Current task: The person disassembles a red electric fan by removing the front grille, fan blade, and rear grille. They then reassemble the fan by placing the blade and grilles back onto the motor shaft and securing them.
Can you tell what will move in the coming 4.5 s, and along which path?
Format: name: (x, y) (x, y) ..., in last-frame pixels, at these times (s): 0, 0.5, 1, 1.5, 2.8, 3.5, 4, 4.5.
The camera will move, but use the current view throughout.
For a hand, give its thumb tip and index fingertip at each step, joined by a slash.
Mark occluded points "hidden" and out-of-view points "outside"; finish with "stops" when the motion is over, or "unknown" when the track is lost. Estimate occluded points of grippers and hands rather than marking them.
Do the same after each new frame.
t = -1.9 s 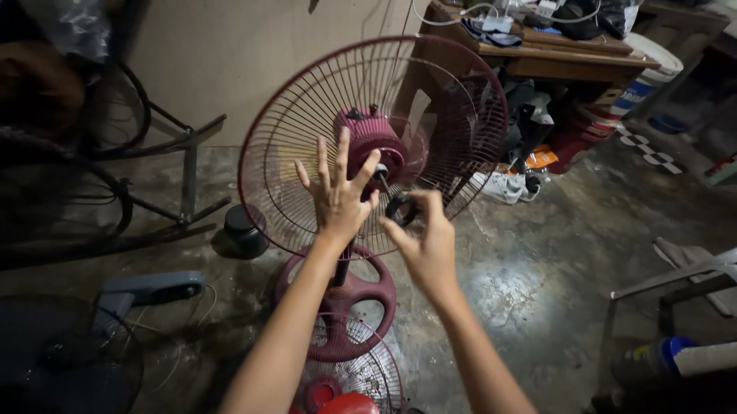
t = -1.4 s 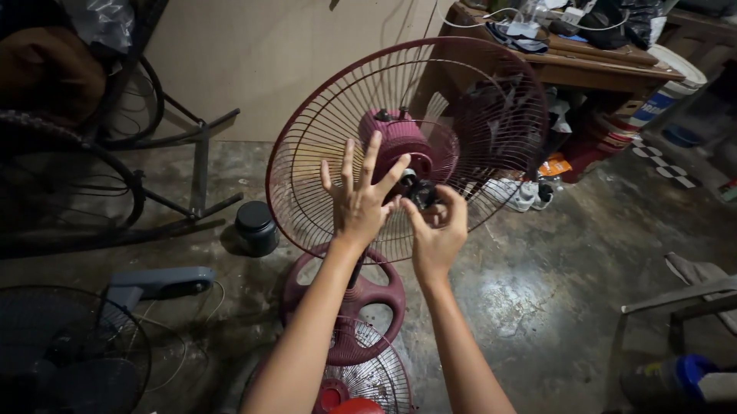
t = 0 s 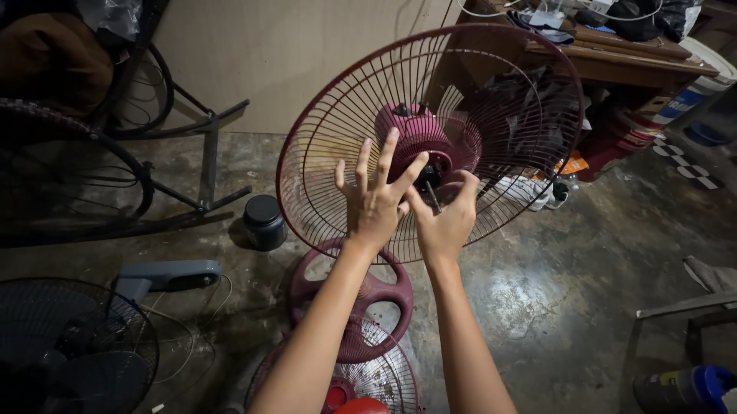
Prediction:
maroon rear fan grille: (428, 144) (423, 146) (411, 156) (411, 158) (414, 155) stops
left hand: (407, 196)/(426, 159) (402, 196)/(424, 159) (403, 197)/(416, 160) (385, 187)/(416, 161) (403, 196)/(416, 161) (395, 183)/(416, 159) stops
right hand: (411, 185)/(446, 180) (409, 185)/(443, 177) (409, 185)/(436, 178) (412, 190)/(438, 175) (421, 175)/(447, 173) (409, 196)/(430, 166) stops

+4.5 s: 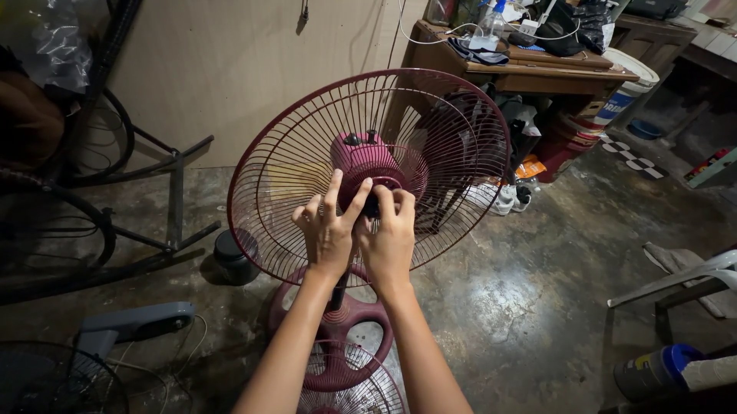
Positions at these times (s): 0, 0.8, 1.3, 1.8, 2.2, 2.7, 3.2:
left hand: (355, 207)/(368, 185) (367, 224)/(368, 187) (369, 220)/(369, 188) (357, 210)/(370, 187) (354, 210)/(370, 187) (370, 227)/(370, 189) (373, 224)/(371, 189)
right hand: (361, 213)/(381, 186) (368, 202)/(391, 209) (364, 207)/(390, 202) (364, 221)/(381, 185) (364, 211)/(388, 193) (366, 200)/(392, 201) (376, 189)/(393, 207)

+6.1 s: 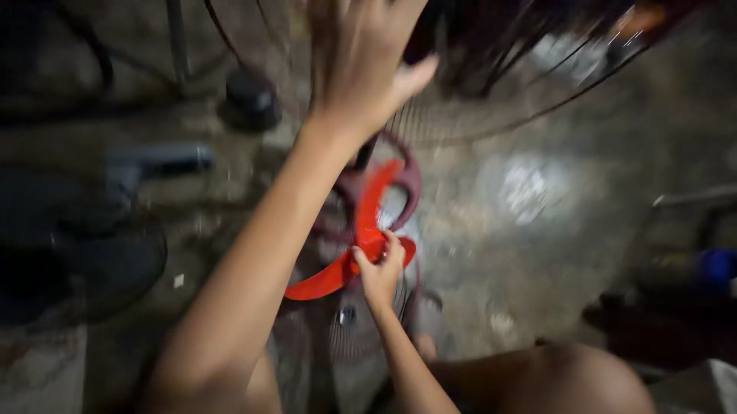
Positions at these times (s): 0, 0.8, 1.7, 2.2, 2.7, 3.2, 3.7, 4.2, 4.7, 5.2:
red three-blade fan propeller: (368, 245) (574, 151) (517, 176) (523, 182) (504, 221) (455, 197) (406, 207) (550, 160) (561, 163) (562, 164)
maroon rear fan grille: (461, 40) outside stops
left hand: (426, 64)/outside (217, 53)/outside (385, 267)/(392, 182) (399, 271)/(393, 177) (367, 249)/(387, 159) (429, 276)/(430, 195) (400, 230)/(410, 198) (383, 106)/(397, 99) (409, 62)/(429, 65) (420, 63)/(435, 64)
right hand: (356, 250)/(383, 232) (649, 147)/(602, 114) (559, 141)/(517, 133) (635, 145)/(521, 122) (575, 267)/(515, 191) (432, 222)/(490, 155) (394, 253)/(444, 167) (515, 183)/(590, 131) (525, 184)/(593, 136) (527, 182)/(595, 133)

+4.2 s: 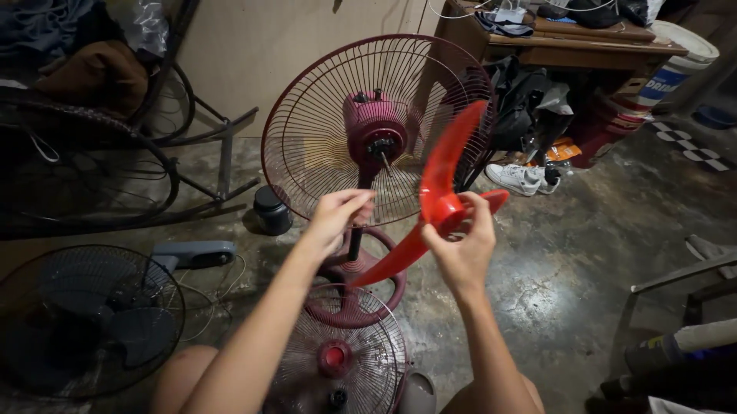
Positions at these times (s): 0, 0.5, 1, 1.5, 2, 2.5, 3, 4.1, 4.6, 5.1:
red three-blade fan propeller: (442, 210) (453, 215) (453, 215) (451, 214) (446, 214) (467, 211) (494, 243) (419, 183) (406, 182) (400, 177)
left hand: (364, 196)/(373, 194) (379, 175)/(391, 176) (384, 175)/(394, 175) (384, 174)/(390, 178) (376, 182)/(389, 188) (311, 193)/(321, 189) (323, 192)/(338, 191) (288, 182)/(273, 193) (294, 182)/(272, 161) (294, 189)/(296, 175)
right hand: (427, 223)/(458, 196) (437, 227)/(466, 201) (437, 225)/(466, 199) (435, 225)/(464, 199) (431, 227)/(461, 198) (496, 228)/(469, 201) (527, 252)/(486, 201) (403, 203)/(429, 180) (391, 194)/(421, 172) (382, 190)/(411, 168)

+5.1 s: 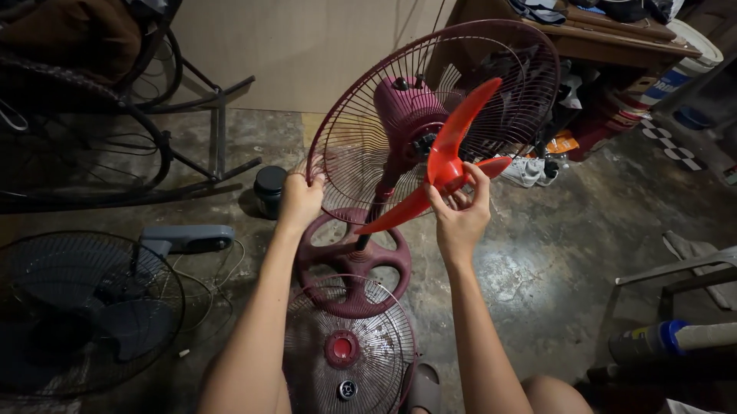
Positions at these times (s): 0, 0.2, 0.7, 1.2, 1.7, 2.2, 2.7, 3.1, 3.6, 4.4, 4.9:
red three-blade fan propeller: (447, 174) (438, 171) (436, 160) (430, 162) stops
maroon rear fan grille: (433, 123) (430, 126) (432, 121) (419, 123) (413, 126) (415, 125) (424, 123) stops
left hand: (323, 176)/(324, 161) (321, 174)/(322, 159) (318, 176)/(315, 166) (313, 167)/(316, 157) (309, 163)/(309, 155) (311, 163)/(311, 154) (269, 133)/(297, 124) (274, 134)/(298, 127) (278, 134)/(299, 129) (286, 142)/(308, 137) (301, 148)/(316, 138)
right hand: (430, 186)/(462, 166) (421, 181)/(454, 161) (413, 168)/(447, 151) (410, 171)/(445, 151) (410, 178)/(442, 155) (409, 179)/(443, 154) (384, 248)/(387, 243) (405, 233)/(409, 230) (419, 190)/(466, 159) (408, 176)/(443, 151) (413, 165)/(443, 162)

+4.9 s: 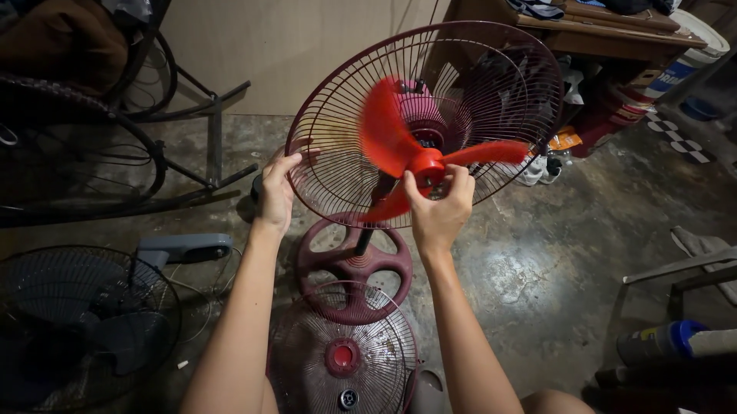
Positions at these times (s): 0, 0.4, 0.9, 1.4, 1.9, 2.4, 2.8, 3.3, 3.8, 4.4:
black round blade cap: (348, 399) (348, 399) (348, 399) (370, 357) (399, 302) (439, 226) (456, 212) (447, 205) (413, 199) (443, 190)
left hand: (293, 157)/(309, 146) (299, 161)/(311, 145) (276, 159)/(267, 129) (250, 172)/(266, 159) (242, 167)/(256, 153) (359, 204)/(352, 204) (366, 195)/(357, 185) (438, 231)/(422, 180) (421, 213)/(402, 184) (414, 217)/(387, 172)
right hand: (411, 173)/(442, 168) (419, 166)/(443, 178) (448, 237)/(444, 244) (395, 227)/(397, 231) (378, 272)/(370, 270) (429, 217)/(416, 202) (461, 200)/(434, 186) (454, 198)/(428, 182) (425, 200)/(404, 188) (443, 194)/(440, 181)

